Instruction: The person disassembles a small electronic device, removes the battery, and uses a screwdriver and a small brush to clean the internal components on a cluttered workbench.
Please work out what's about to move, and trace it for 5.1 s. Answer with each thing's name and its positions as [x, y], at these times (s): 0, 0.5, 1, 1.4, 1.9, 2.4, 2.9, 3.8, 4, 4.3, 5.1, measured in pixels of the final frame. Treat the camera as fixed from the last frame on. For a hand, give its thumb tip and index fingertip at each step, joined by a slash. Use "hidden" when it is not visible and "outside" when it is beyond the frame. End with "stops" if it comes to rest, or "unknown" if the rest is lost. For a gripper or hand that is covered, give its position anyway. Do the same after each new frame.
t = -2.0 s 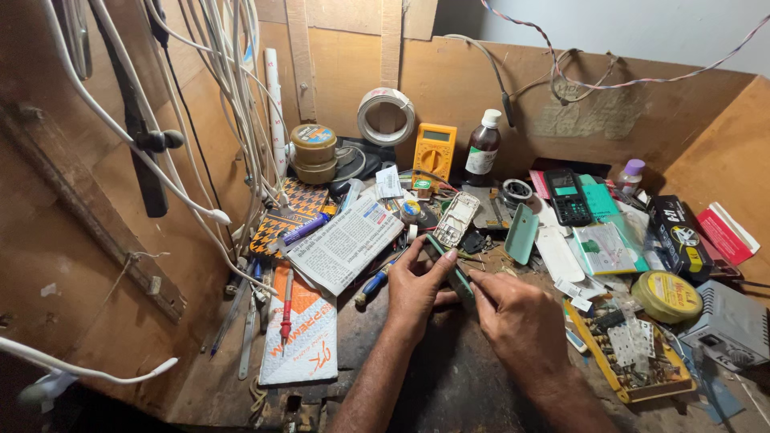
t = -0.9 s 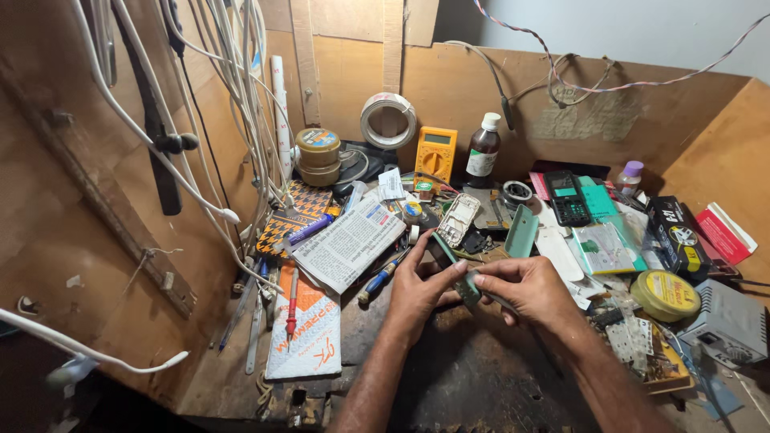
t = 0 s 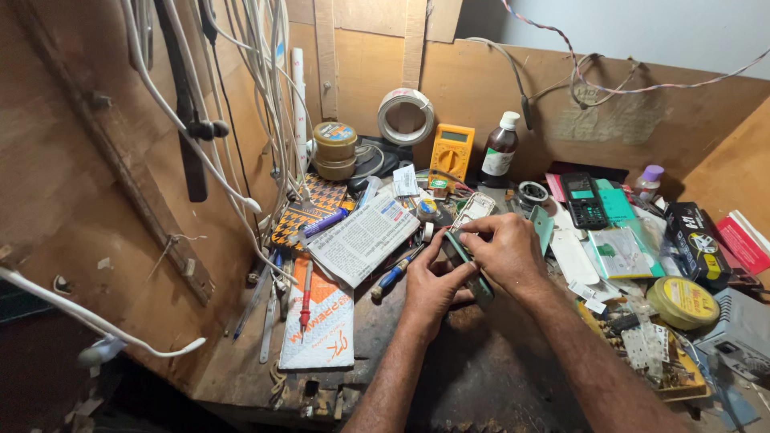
black keypad phone body: [466, 265] [462, 266] [466, 271] [463, 267] [465, 267] [465, 267] [461, 269] [465, 273] [460, 271] [460, 275] [453, 276]
green phone front cover with keypad: [469, 263] [465, 265] [469, 269] [467, 267] [470, 267] [470, 267] [470, 269] hidden hidden hidden [466, 279]
flat metal pry tool with yellow band: [463, 232] [464, 238] [466, 244] [499, 273] [511, 298] [513, 309] [527, 300] [538, 312] [540, 315] [528, 307] [513, 312]
left hand: [473, 266]/[454, 227] [470, 265]/[450, 228] [475, 271]/[448, 231] [470, 265]/[445, 231] [473, 265]/[443, 232] [472, 264]/[444, 230] [463, 266]/[435, 233] [455, 272]/[442, 240] [450, 272]/[431, 239] [452, 282]/[438, 241] [462, 271]/[435, 241]
right hand: [465, 238]/[465, 228] [455, 232]/[456, 222] [458, 236]/[456, 235] [494, 274]/[493, 262] [498, 290]/[501, 275] [496, 304]/[498, 282] [515, 302]/[518, 285] [468, 303]/[495, 276] [506, 298]/[501, 287] [493, 295]/[489, 283] [482, 302]/[478, 278]

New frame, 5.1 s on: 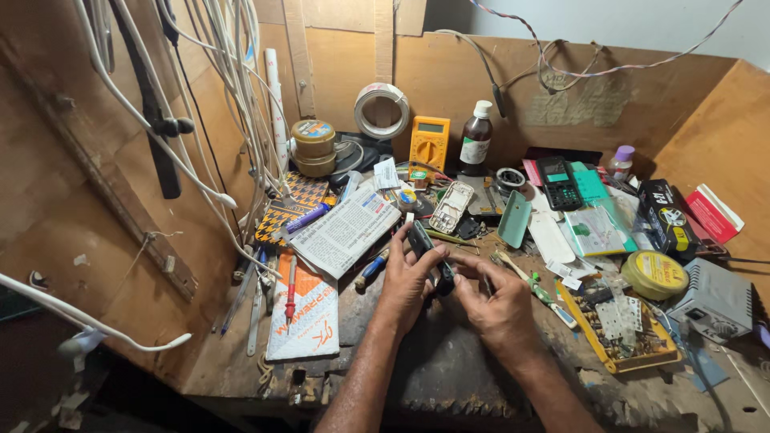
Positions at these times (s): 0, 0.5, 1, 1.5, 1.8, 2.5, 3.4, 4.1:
green phone front cover with keypad: [434, 254] [443, 254] [466, 255] [483, 238] [474, 233] stops
flat metal pry tool with yellow band: [486, 286] [495, 287] [519, 300] [498, 301] [484, 302] [447, 305] [474, 245] [477, 244]
left hand: [438, 251]/[414, 225] [455, 268]/[418, 222] [407, 233]/[431, 230] [409, 238]/[433, 239] [412, 240]/[440, 239] [403, 239]/[438, 235] [412, 243]/[431, 244] [418, 242]/[438, 243]
right hand: [457, 279]/[452, 256] [467, 284]/[475, 245] [492, 279]/[502, 259] [464, 258]/[473, 243] [429, 267]/[443, 236] [427, 298]/[430, 282] [435, 264]/[452, 250] [440, 253]/[449, 234]

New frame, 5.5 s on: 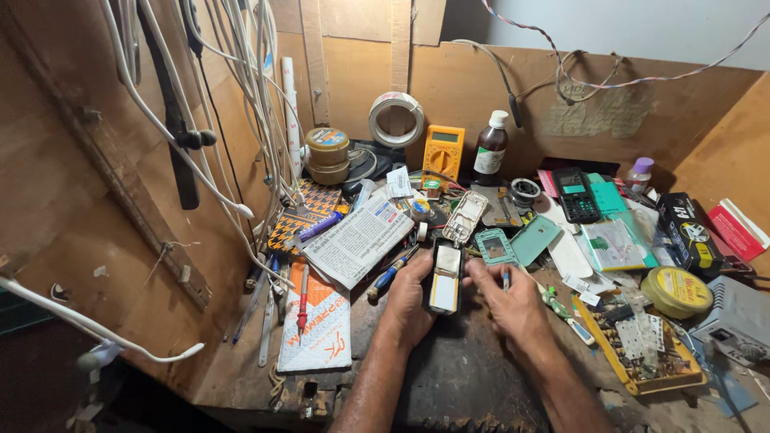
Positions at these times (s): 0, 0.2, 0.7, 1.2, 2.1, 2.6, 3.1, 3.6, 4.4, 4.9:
flat metal pry tool with yellow band: [505, 281] [498, 280] [480, 275] [474, 274] [488, 290] [484, 288] [482, 290] [482, 305] [493, 313] [485, 308]
left hand: [432, 252]/[451, 249] [429, 255]/[445, 246] [428, 257]/[442, 245] [430, 257]/[441, 245] [472, 286]/[446, 233] [451, 264]/[432, 229] [447, 268]/[424, 232] [449, 267]/[424, 233] [465, 277]/[425, 236] [465, 275]/[435, 233]
right hand: [473, 267]/[474, 284] [496, 266]/[475, 278] [482, 278]/[482, 257] [471, 275]/[476, 260] [470, 271]/[466, 262] [480, 284]/[483, 273] [473, 289]/[475, 273] [470, 290]/[468, 282] [474, 294]/[469, 286] [474, 298]/[475, 289]

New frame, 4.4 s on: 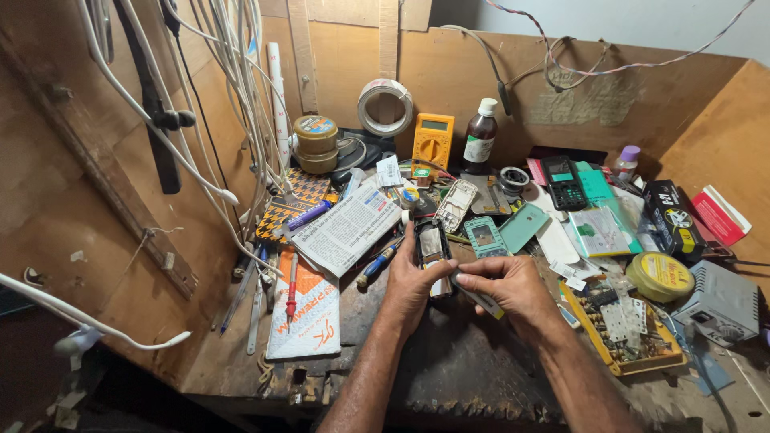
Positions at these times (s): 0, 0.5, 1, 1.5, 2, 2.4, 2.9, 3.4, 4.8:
black keypad phone body: [434, 259] [434, 257] [434, 258] [435, 259] [449, 261] [456, 282] [446, 262] [436, 259] [433, 258]
flat metal pry tool with yellow band: [481, 298] [473, 293] [484, 306] [500, 312] [497, 292] [494, 275] [497, 265] [478, 289] [471, 278]
left hand: [454, 262]/[414, 222] [454, 261]/[424, 220] [451, 262]/[415, 225] [460, 257]/[409, 225] [450, 258]/[413, 243] [443, 320]/[447, 257] [459, 281]/[443, 244] [454, 276]/[418, 251] [452, 272]/[419, 234]
right hand: [462, 280]/[457, 272] [462, 283]/[463, 275] [465, 290]/[463, 283] [486, 276]/[489, 276] [457, 284]/[470, 276] [463, 291]/[465, 280] [495, 259]/[478, 270] [466, 260]/[467, 264] [459, 255]/[457, 257]

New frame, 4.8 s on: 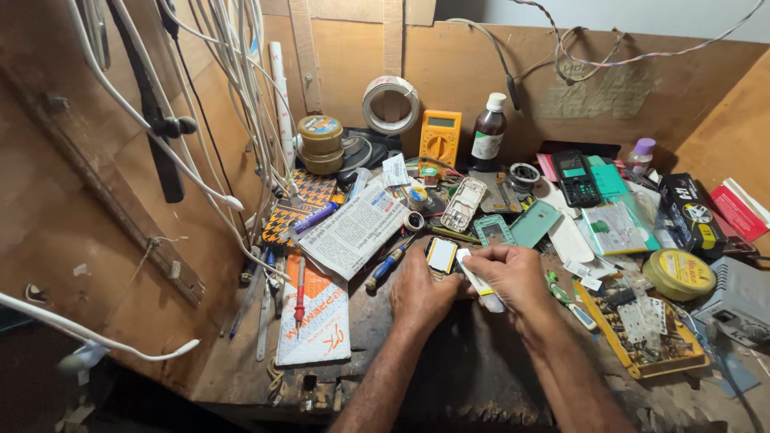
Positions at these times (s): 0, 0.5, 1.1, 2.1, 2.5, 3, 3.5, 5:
black keypad phone body: [440, 261] [439, 262] [433, 261] [432, 261] [434, 262] [440, 268] [442, 281] [437, 285]
flat metal pry tool with yellow band: [480, 281] [474, 286] [476, 282] [499, 310] hidden hidden hidden hidden
left hand: [460, 275]/[426, 237] [458, 278]/[425, 254] [457, 278]/[435, 247] [457, 284]/[430, 248] [462, 287]/[443, 248] [472, 289]/[425, 239] [451, 275]/[441, 261] [454, 276]/[416, 248]
right hand: [467, 257]/[466, 259] [464, 259]/[467, 261] [463, 259]/[461, 259] [483, 279]/[494, 278] [468, 265]/[467, 256] [460, 264]/[454, 258] [462, 263]/[454, 261] [459, 271]/[456, 269]

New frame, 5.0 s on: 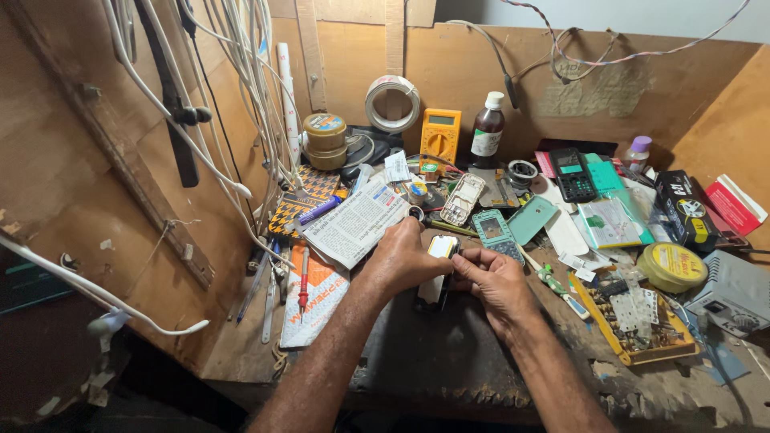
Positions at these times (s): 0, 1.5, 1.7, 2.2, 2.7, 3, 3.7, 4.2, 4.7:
black keypad phone body: [436, 272] [434, 271] [435, 272] [445, 257] [433, 269] [434, 269] [439, 262] [430, 268] [425, 275]
left hand: [451, 262]/[416, 237] [458, 271]/[421, 250] [460, 272]/[423, 241] [464, 277]/[429, 250] [440, 268]/[411, 247] [435, 265]/[416, 240] [448, 267]/[430, 232] [433, 259]/[431, 247] [416, 269]/[416, 267]
right hand: [456, 259]/[453, 257] [455, 261]/[454, 259] [454, 261]/[454, 259] [454, 263]/[453, 260] [457, 258]/[454, 257] [460, 257]/[454, 255] [459, 258]/[453, 255] [454, 254]/[447, 252] [494, 263]/[493, 259]

